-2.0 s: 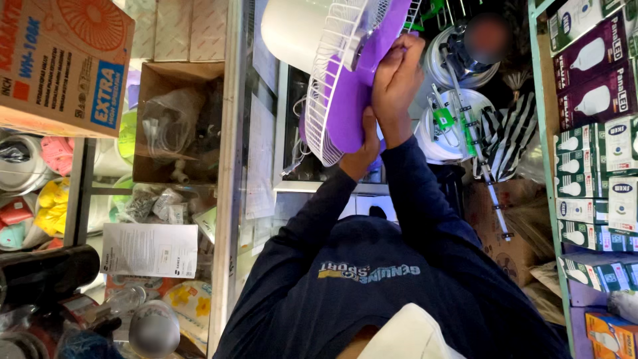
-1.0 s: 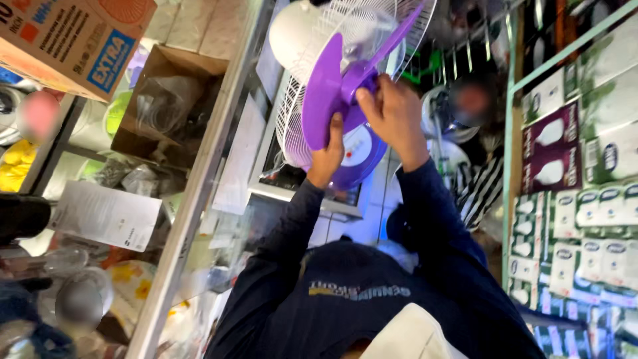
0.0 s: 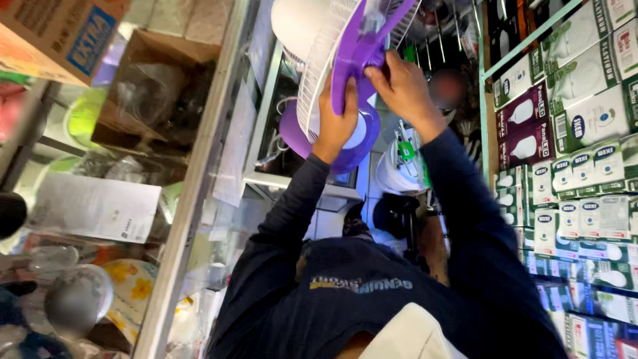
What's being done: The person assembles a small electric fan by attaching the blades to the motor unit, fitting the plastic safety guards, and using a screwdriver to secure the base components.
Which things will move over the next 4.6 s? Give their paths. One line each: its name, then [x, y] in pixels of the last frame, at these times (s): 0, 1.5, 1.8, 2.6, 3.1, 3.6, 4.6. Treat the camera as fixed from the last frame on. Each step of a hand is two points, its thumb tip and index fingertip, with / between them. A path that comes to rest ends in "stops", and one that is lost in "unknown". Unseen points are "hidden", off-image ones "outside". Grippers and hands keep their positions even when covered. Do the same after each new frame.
purple and white desk fan: [341, 55] [333, 54] [335, 53] [325, 61] [336, 49] [336, 51] [335, 41]
left hand: [352, 82]/[351, 74] [344, 97]/[342, 78] [345, 108]/[346, 92] [347, 110]/[346, 99] [346, 103]/[348, 86] [351, 109]/[351, 89] [347, 93]/[350, 84]
right hand: [368, 72]/[382, 67] [367, 63]/[373, 56] [375, 53]/[380, 48] [368, 60]/[372, 53] [376, 47]/[381, 46] [376, 51]/[379, 44] [376, 40]/[379, 36]

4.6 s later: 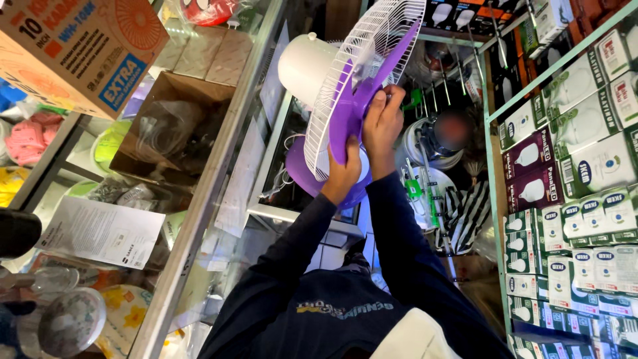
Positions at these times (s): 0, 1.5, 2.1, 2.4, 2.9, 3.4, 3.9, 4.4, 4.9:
purple and white desk fan: [344, 92] [332, 117] [351, 109] [346, 116] [331, 145] [330, 145] [326, 141] [331, 121] [331, 121]
white front fan guard: [333, 51] [333, 51] [333, 51] [333, 51] [357, 75] [371, 89] [380, 98] [386, 81] [470, 11]
left hand: [353, 137]/[357, 129] [331, 143]/[330, 132] [357, 152]/[354, 144] [348, 156]/[347, 146] [336, 159]/[332, 151] [329, 160]/[325, 155] [334, 169]/[330, 164] [352, 176]/[347, 167] [382, 182]/[383, 172]
right hand: [382, 93]/[385, 90] [370, 131]/[372, 122] [398, 128]/[396, 120] [420, 129]/[409, 123] [433, 103]/[422, 104] [412, 103]/[408, 97] [407, 75]/[400, 80] [412, 59]/[403, 66] [508, 23]/[497, 34]

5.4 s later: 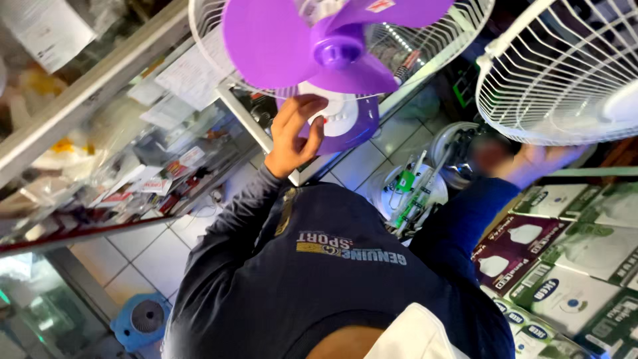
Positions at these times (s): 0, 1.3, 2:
purple and white desk fan: [334, 45] [343, 59] [342, 65]
white front fan guard: [573, 80] [384, 72] [377, 73]
left hand: [321, 118]/[323, 102] [242, 75]/[249, 69] [244, 75]/[248, 68]
right hand: [586, 128]/[604, 110] [496, 78]/[494, 57] [502, 76]/[509, 56]

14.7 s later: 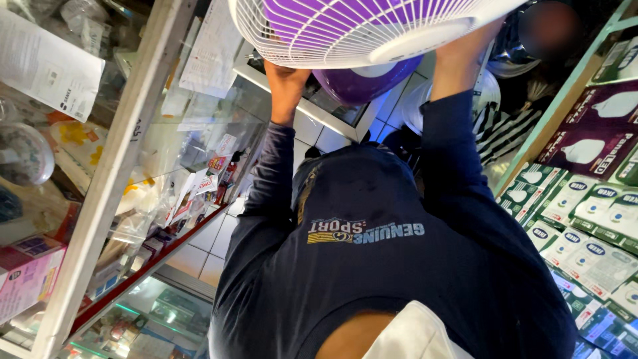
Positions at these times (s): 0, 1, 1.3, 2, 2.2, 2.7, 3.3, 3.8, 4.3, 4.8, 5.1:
purple and white desk fan: [349, 35] [345, 23] [347, 22] [342, 19] [341, 18] [339, 19] [342, 20] [342, 22] [343, 20] [342, 19] [338, 21]
white front fan guard: [369, 25] [341, 16] [333, 15] [333, 15] [331, 14] [332, 18] [336, 18] [339, 20] [346, 21] [349, 20] [349, 25]
left hand: [311, 59]/[295, 40] [312, 40]/[305, 24] [315, 36]/[308, 23] [339, 44]/[339, 35] [343, 41]/[342, 33] [344, 45]/[340, 33] [349, 50]/[344, 35] [349, 51]/[346, 37] [348, 51]/[345, 33] [347, 51]/[344, 37] [351, 54]/[347, 39]
right hand: [493, 2]/outside [370, 35]/[378, 20] [372, 29]/[378, 19] [365, 30]/[377, 17] [365, 27]/[377, 14] [372, 31]/[380, 14] [382, 26]/[384, 15] [387, 30]/[382, 17] [384, 34]/[386, 23] [389, 35]/[390, 22] [399, 30]/[393, 15]

